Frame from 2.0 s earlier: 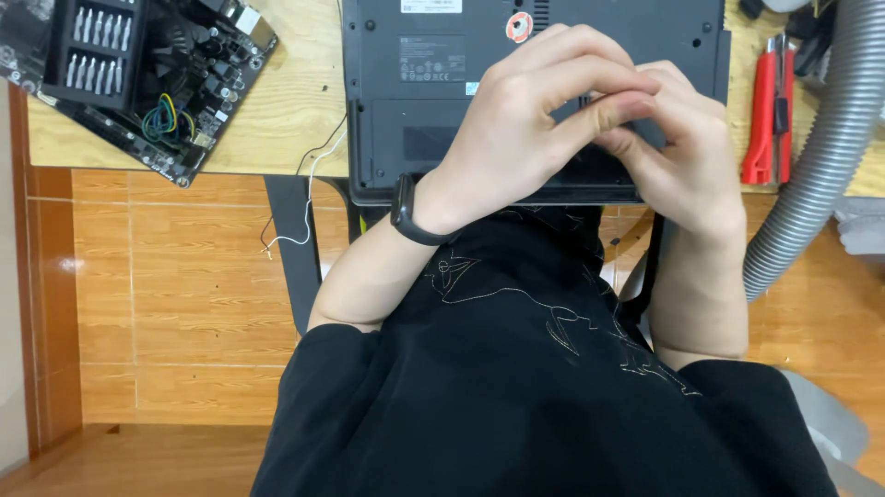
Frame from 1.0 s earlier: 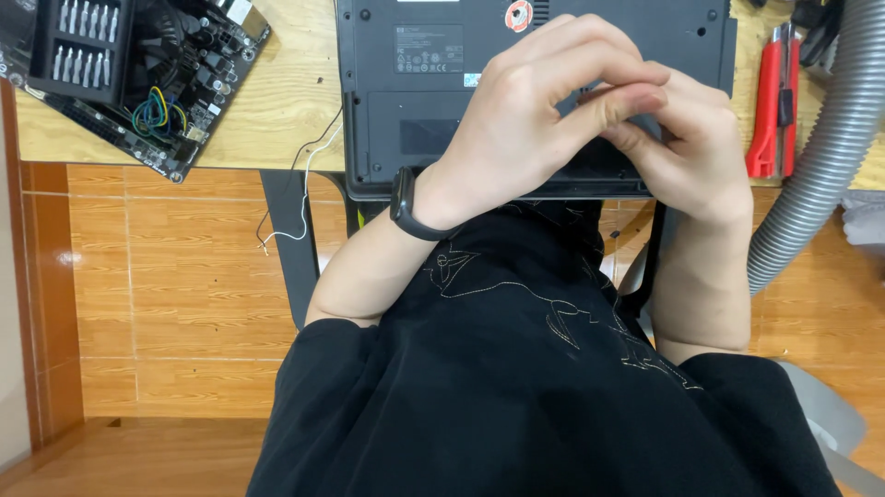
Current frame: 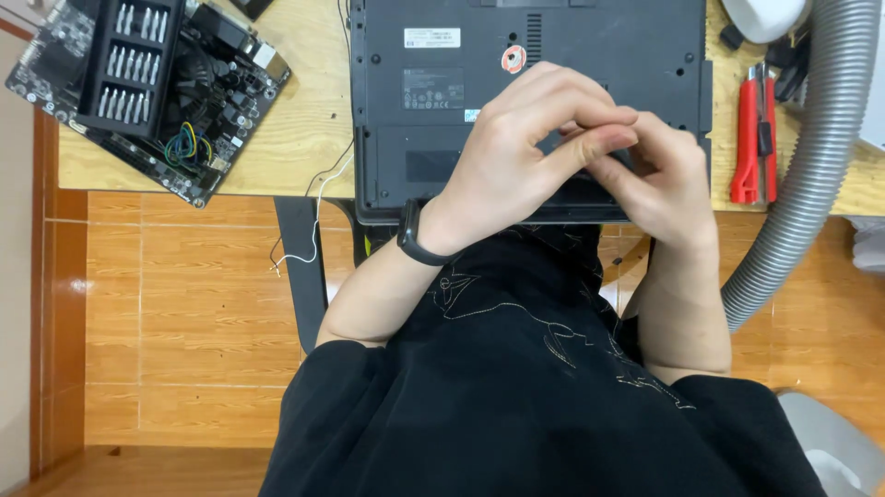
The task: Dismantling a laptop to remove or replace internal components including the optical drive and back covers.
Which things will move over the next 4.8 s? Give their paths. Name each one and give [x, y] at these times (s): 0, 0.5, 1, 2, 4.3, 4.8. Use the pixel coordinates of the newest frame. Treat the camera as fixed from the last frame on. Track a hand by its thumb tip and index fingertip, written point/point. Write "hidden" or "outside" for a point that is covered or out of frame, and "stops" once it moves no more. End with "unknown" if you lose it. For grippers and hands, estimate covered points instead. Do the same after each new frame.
silver precision screwdriver: [581, 133] [590, 133] [595, 133] [641, 12] [612, 14] [608, 17]
left hand: [622, 142]/[625, 119] [627, 144]/[628, 124] [629, 147]/[631, 125] [534, 149]/[530, 100] unknown
right hand: [577, 156]/[585, 122] [578, 164]/[594, 120] [576, 171]/[602, 124] [634, 23]/[632, 2] [591, 37]/[603, 19] [597, 40]/[613, 5]

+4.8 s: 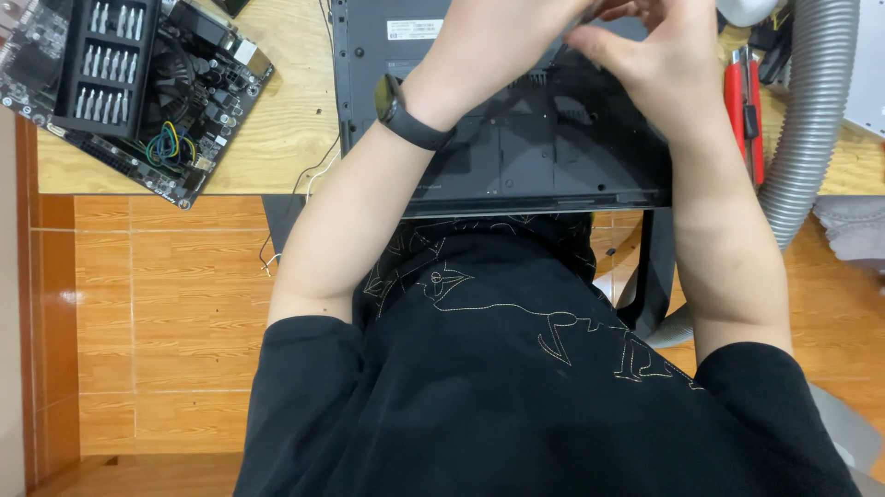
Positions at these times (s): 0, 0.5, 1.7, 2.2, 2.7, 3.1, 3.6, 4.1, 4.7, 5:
silver precision screwdriver: [588, 17] [586, 19] [587, 24] [583, 24] [579, 24] [577, 24] [578, 22] [580, 24] [572, 29] [571, 26]
right hand: [578, 40]/[592, 5] [574, 39]/outside [570, 47]/[580, 7] [576, 45]/outside [581, 30]/[577, 3] [580, 26]/[584, 0] [570, 38]/outside [566, 33]/outside [566, 22]/[573, 9] [571, 34]/outside

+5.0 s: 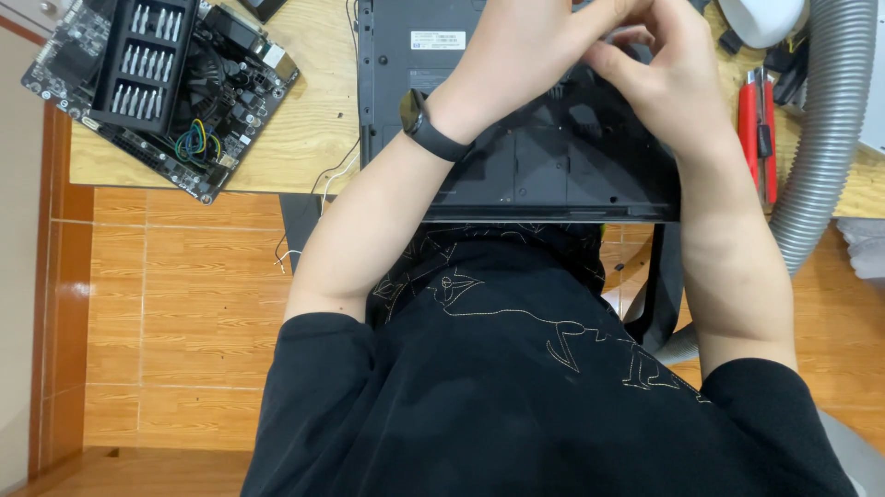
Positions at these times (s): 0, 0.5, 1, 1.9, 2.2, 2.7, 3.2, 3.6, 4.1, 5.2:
silver precision screwdriver: [595, 41] [589, 55] [561, 90] [547, 96] [543, 93] [540, 103] [540, 99] [534, 102] [538, 95] [537, 92]
left hand: outside/[618, 2] [615, 5]/[604, 20] [488, 199]/[490, 112] [487, 205]/[490, 111] [489, 192]/[493, 104] [553, 90]/[557, 70] [545, 91]/[549, 76] [540, 86]/[545, 69] [546, 81]/[554, 59] [543, 81]/[552, 56]
right hand: [594, 49]/[604, 1] [589, 49]/[589, 34] [544, 113]/[543, 94] [535, 109]/[524, 84] [530, 111]/[526, 96] [522, 133]/[530, 93] [528, 122]/[543, 100] [523, 139]/[536, 96] [533, 116]/[534, 81] [510, 120]/[534, 83]

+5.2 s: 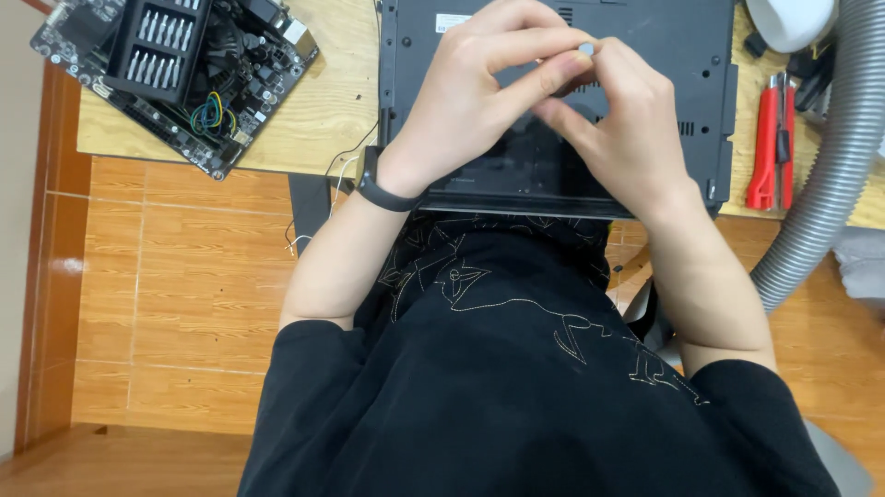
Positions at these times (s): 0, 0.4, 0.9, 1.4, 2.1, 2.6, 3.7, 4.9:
silver precision screwdriver: [564, 79] [568, 83] [570, 84] [571, 88] [571, 68] [565, 75] [570, 156] [555, 176]
left hand: [575, 67]/[585, 41] [576, 72]/[591, 49] [576, 73]/[587, 49] [577, 76]/[588, 56] [574, 74]/[582, 35] [579, 90]/[555, 64] [508, 223]/[530, 128] [510, 218]/[533, 125]
right hand: [532, 107]/[560, 69] [546, 96]/[553, 81] [537, 105]/[566, 65] [537, 113]/[564, 69] [613, 87]/[598, 56] [608, 86]/[587, 63] [580, 137]/[578, 119] [551, 172]/[554, 153]

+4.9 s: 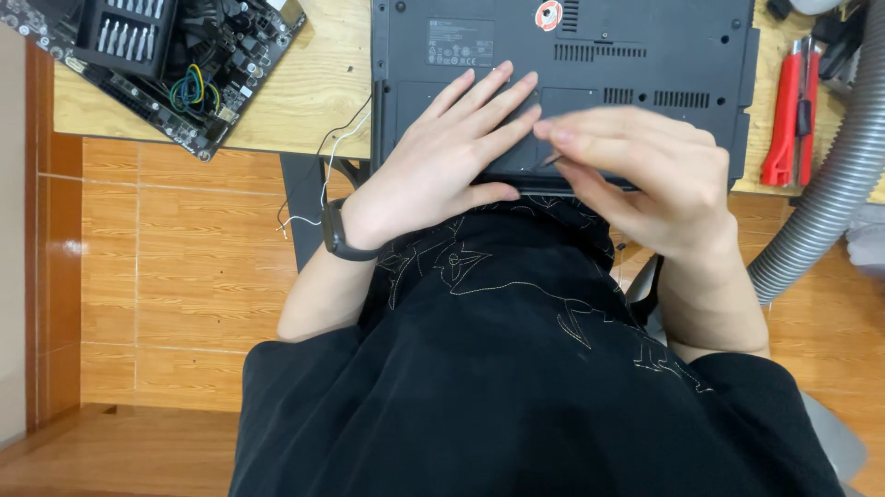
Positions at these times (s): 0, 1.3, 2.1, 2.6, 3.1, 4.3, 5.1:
silver precision screwdriver: [556, 155] [565, 150] [571, 145] [569, 149] [567, 153] [558, 152] [565, 148]
left hand: [511, 199]/[535, 100] [573, 170]/[555, 142] [561, 176]/[588, 119] [555, 171]/[575, 138] [559, 176]/[584, 138] [565, 171]/[548, 145] [567, 175]/[572, 147]
right hand: [552, 151]/[555, 129] [579, 149]/[573, 132] [594, 132]/[589, 116] [584, 140]/[580, 128] [579, 146]/[579, 134] [572, 140]/[568, 127] [578, 142]/[576, 124]

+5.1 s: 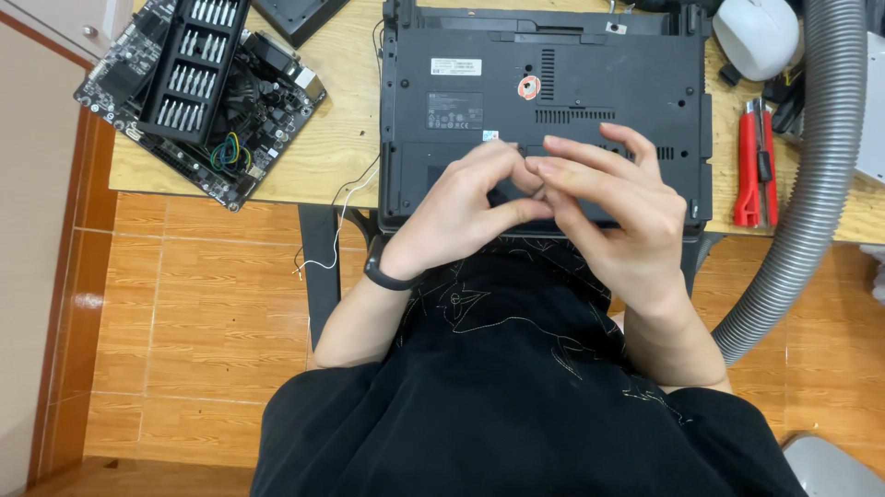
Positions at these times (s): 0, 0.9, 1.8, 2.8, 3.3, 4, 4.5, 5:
silver precision screwdriver: [539, 189] [710, 133] hidden hidden hidden hidden hidden hidden
red utility knife: [724, 158] [724, 158] [739, 140] [675, 171] [664, 162] [655, 174] [660, 167] [628, 178]
small black laptop access cover: [553, 183] [553, 183] [553, 183] [553, 183] [553, 183] [553, 183] [554, 185] [469, 132]
left hand: [545, 212]/[547, 189] [534, 215]/[529, 141] [526, 215]/[531, 155] [546, 211]/[542, 154] [559, 227]/[546, 139] [559, 225]/[545, 136] [557, 232]/[551, 139] [479, 169]/[454, 84]
right hand: [549, 183]/[544, 169] [764, 128]/[790, 111] [741, 158]/[757, 121] [661, 182]/[662, 148] [653, 208]/[605, 168] [642, 216]/[603, 185] [640, 200]/[612, 178] [626, 195]/[609, 173]

